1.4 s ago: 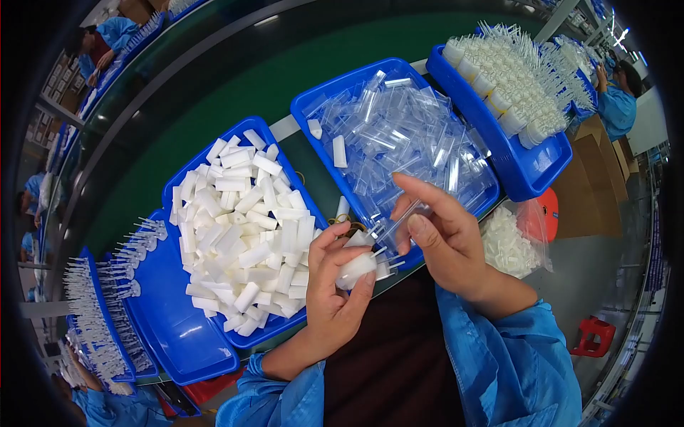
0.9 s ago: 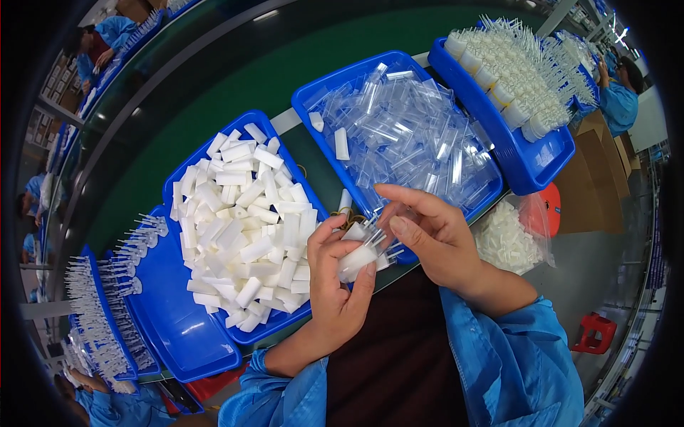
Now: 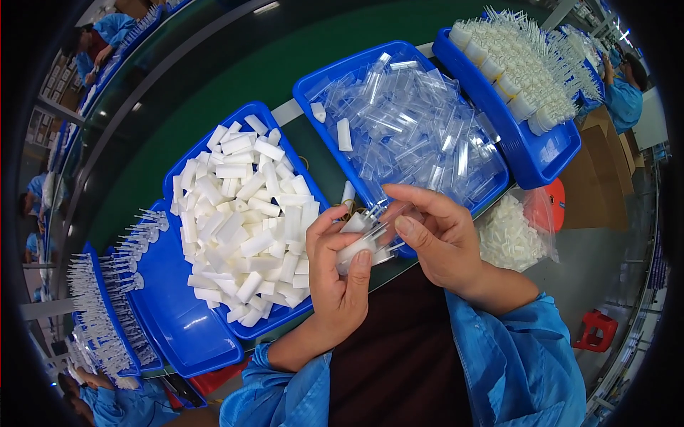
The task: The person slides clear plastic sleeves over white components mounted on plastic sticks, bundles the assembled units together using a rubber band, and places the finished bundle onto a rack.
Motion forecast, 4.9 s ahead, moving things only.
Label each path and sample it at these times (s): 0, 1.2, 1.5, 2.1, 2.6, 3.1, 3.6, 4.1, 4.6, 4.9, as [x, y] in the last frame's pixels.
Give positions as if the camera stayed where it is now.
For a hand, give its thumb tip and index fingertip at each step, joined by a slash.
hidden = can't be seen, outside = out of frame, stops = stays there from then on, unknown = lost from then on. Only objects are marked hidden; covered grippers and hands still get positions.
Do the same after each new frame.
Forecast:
pronged holder with white wedges: [361, 248] [371, 249] [375, 247] [372, 247] [361, 255] [368, 258] [373, 263] [368, 259] [372, 263] [372, 264]
clear plastic sleeve: [374, 233] [389, 235] [390, 227] [389, 231] [378, 259] [377, 269] [391, 277] stops
left hand: [369, 253]/[360, 238] [375, 259]/[374, 245] [377, 258]/[374, 247] [380, 258]/[371, 239] [368, 286]/[337, 235] [367, 294]/[344, 246] [373, 285]/[345, 225] [374, 279]/[374, 256] [372, 280]/[371, 262] [378, 281]/[375, 263]
right hand: [400, 227]/[384, 187] [400, 236]/[387, 206] [399, 234]/[384, 206] [398, 239]/[382, 206] [400, 259]/[399, 230] [386, 276]/[389, 251] [404, 284]/[406, 262] [394, 303]/[385, 283] [398, 130]/[388, 113] [399, 129]/[385, 105]

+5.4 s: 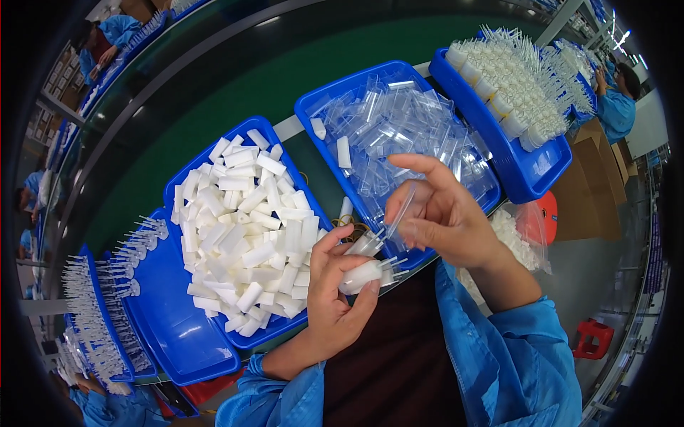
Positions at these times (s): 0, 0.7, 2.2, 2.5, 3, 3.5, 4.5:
clear plastic sleeve: [400, 211] [420, 226] [381, 259] [385, 259] [389, 252] [393, 249] [374, 284]
left hand: [374, 282]/[370, 263] [375, 279]/[372, 261] [366, 271]/[365, 258] [368, 270]/[367, 260] [374, 271]/[370, 261] [375, 278]/[370, 259] [376, 303]/[344, 253]
right hand: [404, 226]/[390, 166] [412, 230]/[400, 191] [394, 252]/[383, 219] [397, 252]/[388, 228] [399, 253]/[387, 231] [402, 253]/[390, 219] [385, 289]/[386, 271]

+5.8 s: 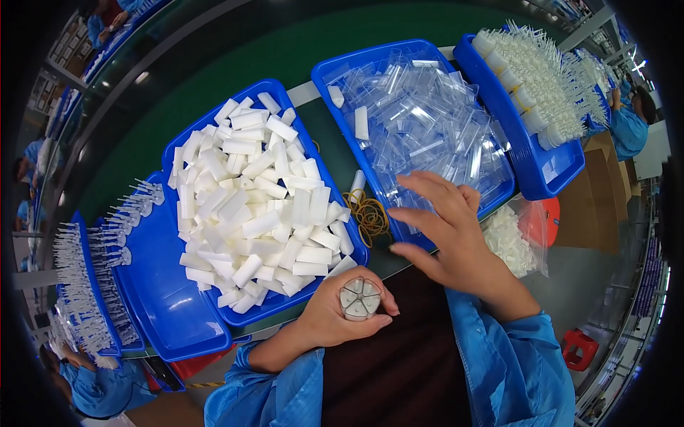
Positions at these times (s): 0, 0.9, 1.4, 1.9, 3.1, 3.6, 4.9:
pronged holder with white wedges: [360, 298] [332, 269] [372, 284] [345, 257] [403, 283] [555, 172] hidden
yellow rubber band: hidden [378, 259] [394, 234] [389, 286] hidden [554, 172] hidden
left hand: [390, 323]/[385, 296] [370, 289]/[359, 259] [389, 298]/[346, 204] [387, 271]/[307, 182] [419, 286]/[376, 190] [365, 335]/[349, 268] [145, 212]/[138, 207]
right hand: [400, 268]/[397, 228] [393, 259]/[398, 259] [507, 180]/[457, 194] [465, 321]/[434, 311] [384, 297]/[394, 262] [549, 175]/[568, 167] [340, 202]/[314, 191]

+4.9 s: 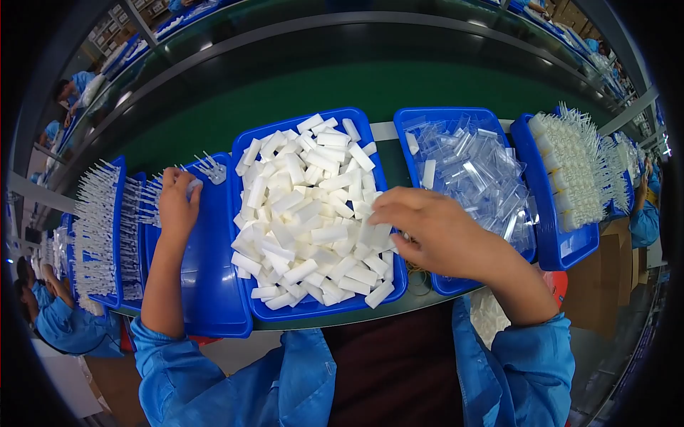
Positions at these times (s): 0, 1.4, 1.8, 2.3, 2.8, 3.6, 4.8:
white pronged plastic holder: [192, 186] [386, 304] [380, 317] [338, 316] [340, 297] [368, 301] [338, 317]
white wedge piece: hidden [417, 261] [394, 312] [350, 295] [352, 279] [386, 286] [366, 293]
white wedge piece: hidden hidden hidden hidden [360, 183] [391, 232] [341, 292]
left hand: [194, 187]/[189, 180] [380, 318]/[384, 310] [379, 330]/[377, 312] [337, 331]/[329, 318] [345, 311]/[339, 297] [371, 314]/[377, 308] [339, 329]/[323, 310]
right hand: [399, 235]/[381, 219] [427, 253]/[411, 231] [408, 310]/[410, 300] [358, 264]/[349, 244] [349, 195]/[340, 184] [392, 219]/[364, 205] [328, 231]/[322, 195]

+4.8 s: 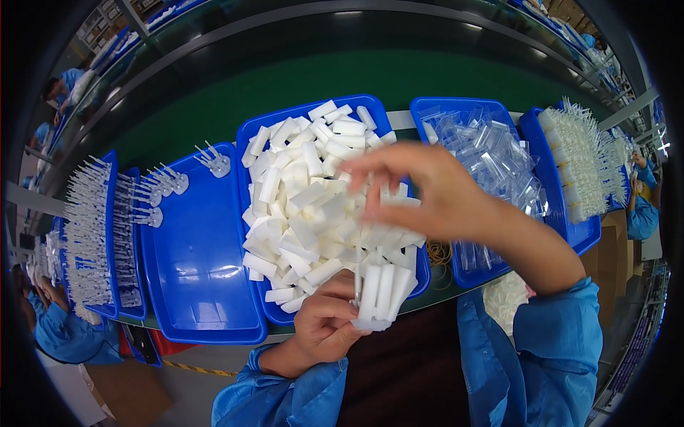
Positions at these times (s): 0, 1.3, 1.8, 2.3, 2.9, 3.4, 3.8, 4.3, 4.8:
white pronged plastic holder: [371, 317] [398, 294] [391, 307] [370, 310] [368, 305] [396, 304] [404, 301] [410, 305] [392, 326]
white wedge piece: [372, 290] [418, 278] hidden hidden hidden hidden hidden hidden hidden
white wedge piece: hidden [425, 234] [408, 290] [368, 285] [387, 285] [419, 286] [423, 286] [430, 290] hidden
white wedge piece: hidden hidden hidden hidden [368, 186] [422, 216] [432, 245] [440, 262] [405, 318]
left hand: [372, 330]/[355, 311] [396, 303]/[403, 297] [389, 314]/[380, 295] [369, 320]/[357, 303] [377, 316]/[371, 306] [402, 316]/[401, 308] [405, 311]/[409, 303] [403, 312]/[420, 314] [394, 332]/[384, 317]
right hand: [360, 226]/[352, 187] [425, 239]/[411, 213] [418, 296]/[422, 279] [368, 244]/[352, 209] [367, 194]/[345, 165] [435, 212]/[391, 186] [429, 221]/[405, 208] [444, 260]/[433, 240] [415, 318]/[410, 306]

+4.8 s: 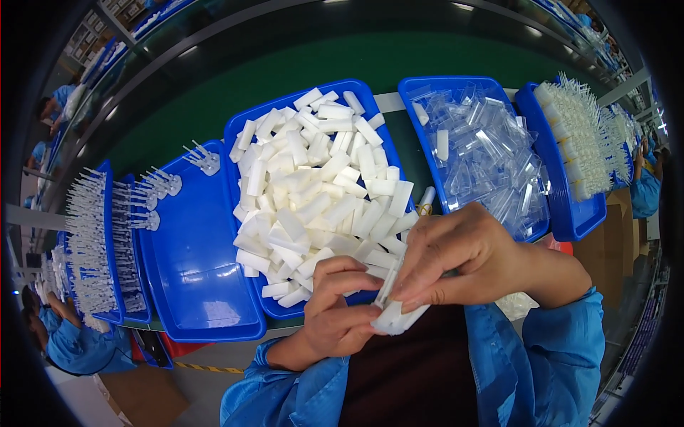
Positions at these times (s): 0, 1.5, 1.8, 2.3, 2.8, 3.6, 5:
white pronged plastic holder: [388, 318] [376, 297] [405, 296] [424, 296] [432, 297] [439, 294] [419, 275]
white wedge piece: [399, 311] [390, 280] [422, 280] [440, 282] [451, 287] hidden hidden
white wedge piece: hidden [369, 174] [426, 203] [458, 228] [470, 251] [458, 276] [415, 269]
left hand: [391, 324]/[380, 309] [382, 307]/[373, 301] [409, 308]/[406, 301] [426, 310]/[426, 300] [429, 310]/[437, 305] [432, 306]/[428, 282] [422, 279]/[416, 263]
right hand: [410, 310]/[403, 298] [372, 170]/[348, 159] [435, 193]/[413, 183] [450, 223]/[437, 218] [474, 254]/[461, 227] [468, 286]/[457, 264] [451, 182]/[463, 162]

